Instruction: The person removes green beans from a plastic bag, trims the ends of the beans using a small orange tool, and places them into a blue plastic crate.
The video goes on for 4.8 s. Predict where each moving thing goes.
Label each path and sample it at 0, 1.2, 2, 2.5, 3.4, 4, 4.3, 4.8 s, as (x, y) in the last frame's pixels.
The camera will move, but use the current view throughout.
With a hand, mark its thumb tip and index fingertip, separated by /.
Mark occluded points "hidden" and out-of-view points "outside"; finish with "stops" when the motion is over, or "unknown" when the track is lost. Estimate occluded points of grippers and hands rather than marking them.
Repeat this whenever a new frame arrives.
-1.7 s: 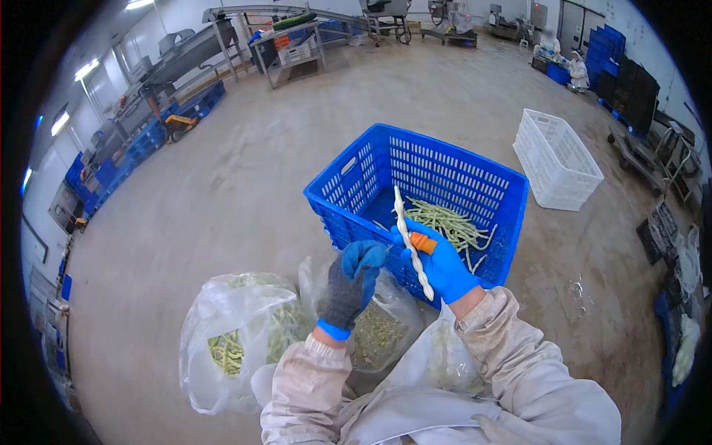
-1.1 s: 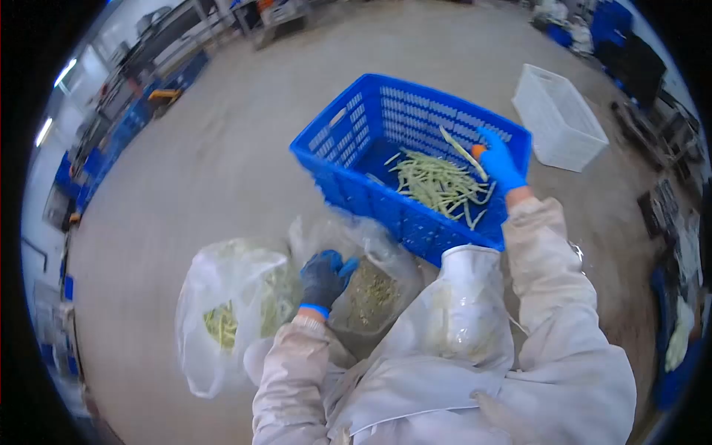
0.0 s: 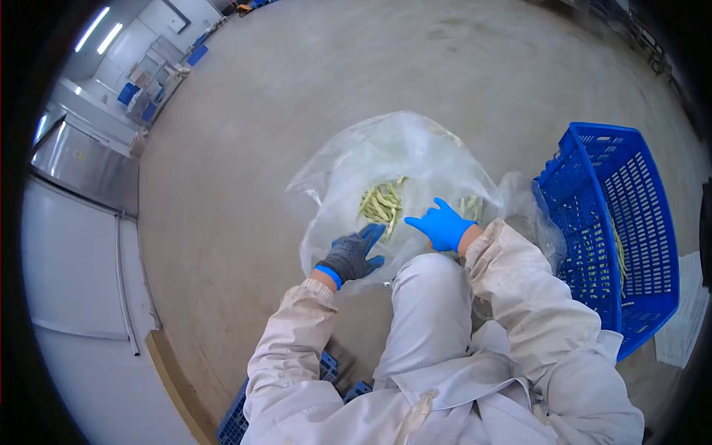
clear plastic bag of green beans: (395, 195) (393, 193) (390, 190) (401, 181) (401, 184) (406, 178) (421, 187) (442, 236)
bunch of green beans: hidden hidden hidden hidden hidden (381, 165) (376, 193) (582, 345)
small orange trimming tool: hidden (413, 218) (434, 240) (403, 247) (440, 236) (452, 228) (479, 239) (630, 236)
left hand: (381, 261)/(382, 228) (357, 260)/(360, 250) (348, 222)/(356, 214) unknown
right hand: (434, 244)/(409, 222) (415, 223)/(397, 216) (441, 245)/(438, 246) (402, 248)/(391, 245) (439, 235)/(428, 228) (454, 229)/(440, 218) (476, 241)/(464, 228) (627, 238)/(607, 214)

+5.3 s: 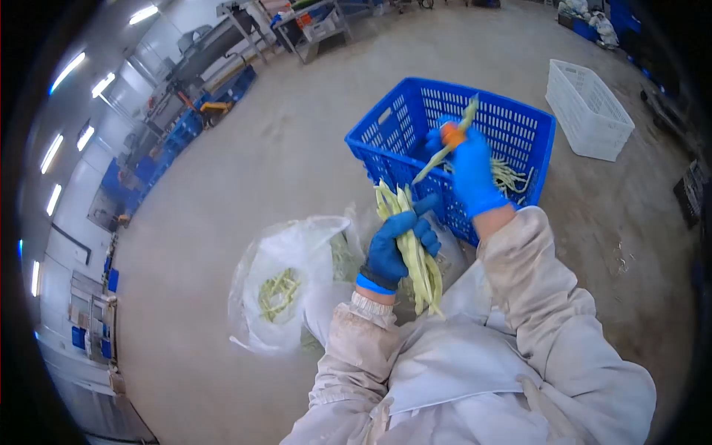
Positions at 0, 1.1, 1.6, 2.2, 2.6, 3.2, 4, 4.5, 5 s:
bunch of green beans: (409, 245) (393, 256) (398, 254) (372, 257) (342, 265) (345, 263) (368, 267) (383, 254) (324, 272)
small orange trimming tool: (452, 135) (422, 256) (422, 249) (438, 237) (454, 232) (414, 245) (436, 247) (417, 251) (455, 221)
left hand: (403, 212)/(425, 201) (400, 249)/(401, 239) (412, 259)/(405, 245) (379, 249)/(373, 236) (327, 255)/(328, 242) (338, 254)/(336, 240) (371, 253)/(375, 247) (392, 256)/(383, 237) (325, 262)/(322, 251)
right hand: (439, 132)/(433, 128) (417, 252)/(416, 235) (419, 246)/(408, 236) (430, 235)/(426, 236) (449, 224)/(441, 213) (406, 247)/(401, 243) (424, 244)/(418, 247) (409, 248)/(402, 249) (446, 231)/(438, 220)

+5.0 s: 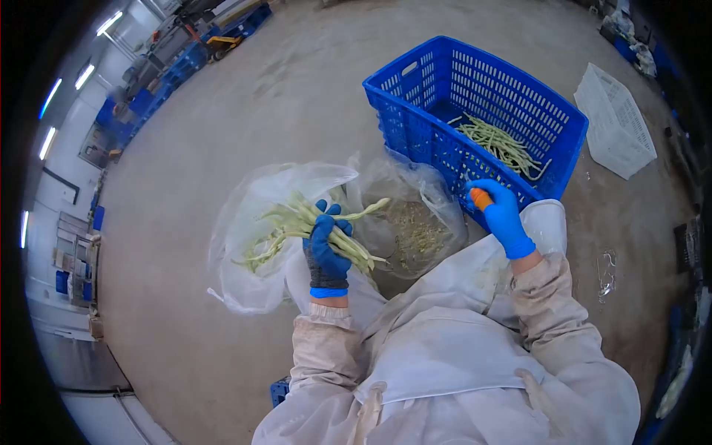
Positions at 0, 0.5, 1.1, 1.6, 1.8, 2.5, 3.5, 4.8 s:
bunch of green beans: (325, 229) (359, 228) (396, 221) (368, 226) (381, 223) (339, 225) (360, 216) (375, 217)
small orange trimming tool: (481, 198) (473, 174) (440, 200) (448, 209) (435, 202) (493, 244) (425, 226) (435, 231)
left hand: (328, 219)/(324, 204) (367, 222)/(371, 204) (412, 234)/(402, 217) (387, 223)/(386, 210) (397, 215)/(397, 201) (329, 205)/(336, 198) (355, 198)/(355, 187) (384, 203)/(377, 189)
right hand: (469, 206)/(462, 192) (463, 177)/(455, 160) (440, 199)/(429, 191) (437, 203)/(430, 207) (425, 200)/(416, 203) (475, 247)/(470, 251) (418, 222)/(414, 221) (431, 233)/(423, 228)

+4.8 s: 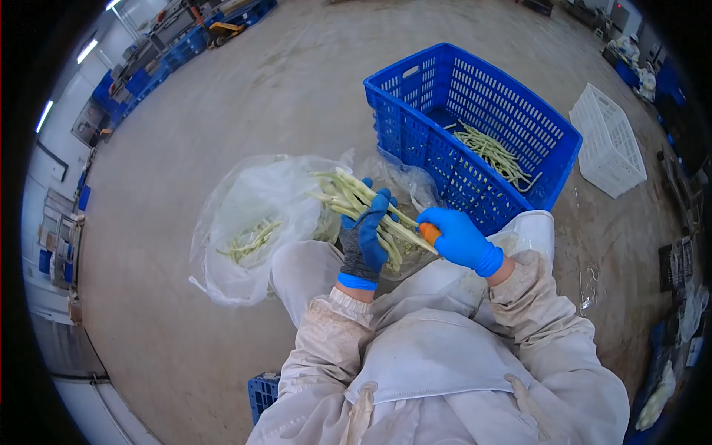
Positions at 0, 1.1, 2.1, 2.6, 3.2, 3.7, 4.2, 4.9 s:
bunch of green beans: (370, 214) (393, 228) (402, 219) (417, 215) (412, 211) (316, 198) (321, 195) (407, 189)
small orange trimming tool: (429, 233) (436, 225) (483, 152) (465, 194) (458, 193) (539, 182) (413, 212) (454, 196)
left hand: (381, 201)/(374, 186) (405, 226)/(409, 220) (418, 213)/(418, 201) (439, 223)/(440, 206) (430, 217)/(429, 204) (313, 178)/(315, 171) (324, 175)/(326, 167) (418, 196)/(407, 178)
right hand: (425, 234)/(418, 228) (435, 227)/(431, 225) (476, 146)/(476, 135) (464, 197)/(455, 182) (452, 191)/(439, 190) (529, 174)/(524, 167) (405, 212)/(399, 205) (453, 189)/(454, 188)

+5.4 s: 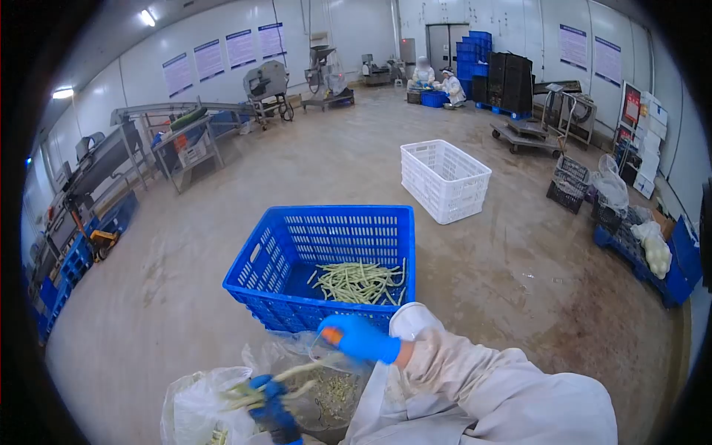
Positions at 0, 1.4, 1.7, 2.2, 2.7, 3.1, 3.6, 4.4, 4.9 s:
bunch of green beans: (263, 393) (289, 386) (286, 388) (289, 394) (298, 388) (298, 387) (300, 394) (307, 394) (310, 388)
small orange trimming tool: (332, 335) (292, 356) (317, 354) (314, 318) (312, 360) (311, 347) (311, 358) (323, 367) (328, 350)
left hand: (270, 387)/(265, 384) (307, 385)/(307, 374) (301, 388)/(301, 387) (300, 389)/(303, 391) (313, 389)/(310, 391) (314, 388)/(313, 390) (316, 396)/(314, 401) (319, 398)/(307, 398) (324, 391)/(312, 390)
right hand: (328, 334)/(324, 328) (289, 355)/(268, 348) (315, 352)/(302, 352) (308, 327)/(303, 327) (308, 359)/(298, 357) (306, 349)/(302, 347) (308, 358)/(293, 355) (316, 363)/(300, 362) (319, 352)/(317, 351)

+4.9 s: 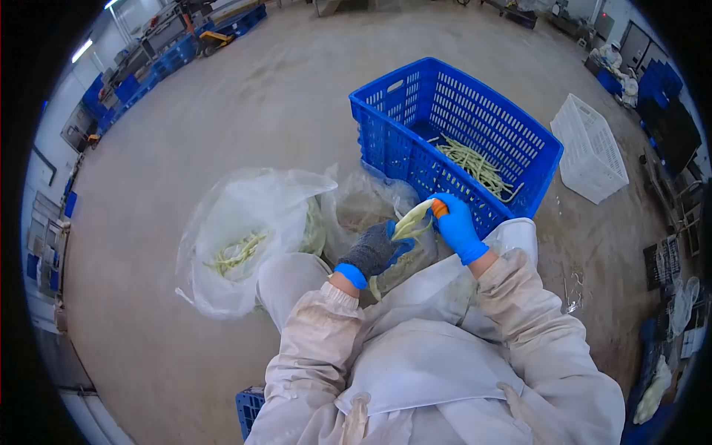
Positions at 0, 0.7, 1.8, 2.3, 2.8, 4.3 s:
bunch of green beans: (398, 234) (361, 224) (344, 226) (372, 237) (366, 239) (348, 223)
small orange trimming tool: (438, 208) (443, 235) (416, 237) (472, 185) (517, 142) (479, 203)
left hand: (413, 245)/(397, 238) (356, 202)/(368, 199) (333, 196)/(348, 196) (383, 214)/(399, 223) (379, 232)/(390, 232) (343, 201)/(347, 196)
right hand: (430, 204)/(427, 202) (436, 230)/(429, 234) (414, 235)/(403, 228) (415, 240)/(404, 236) (506, 143)/(506, 133) (472, 197)/(466, 190)

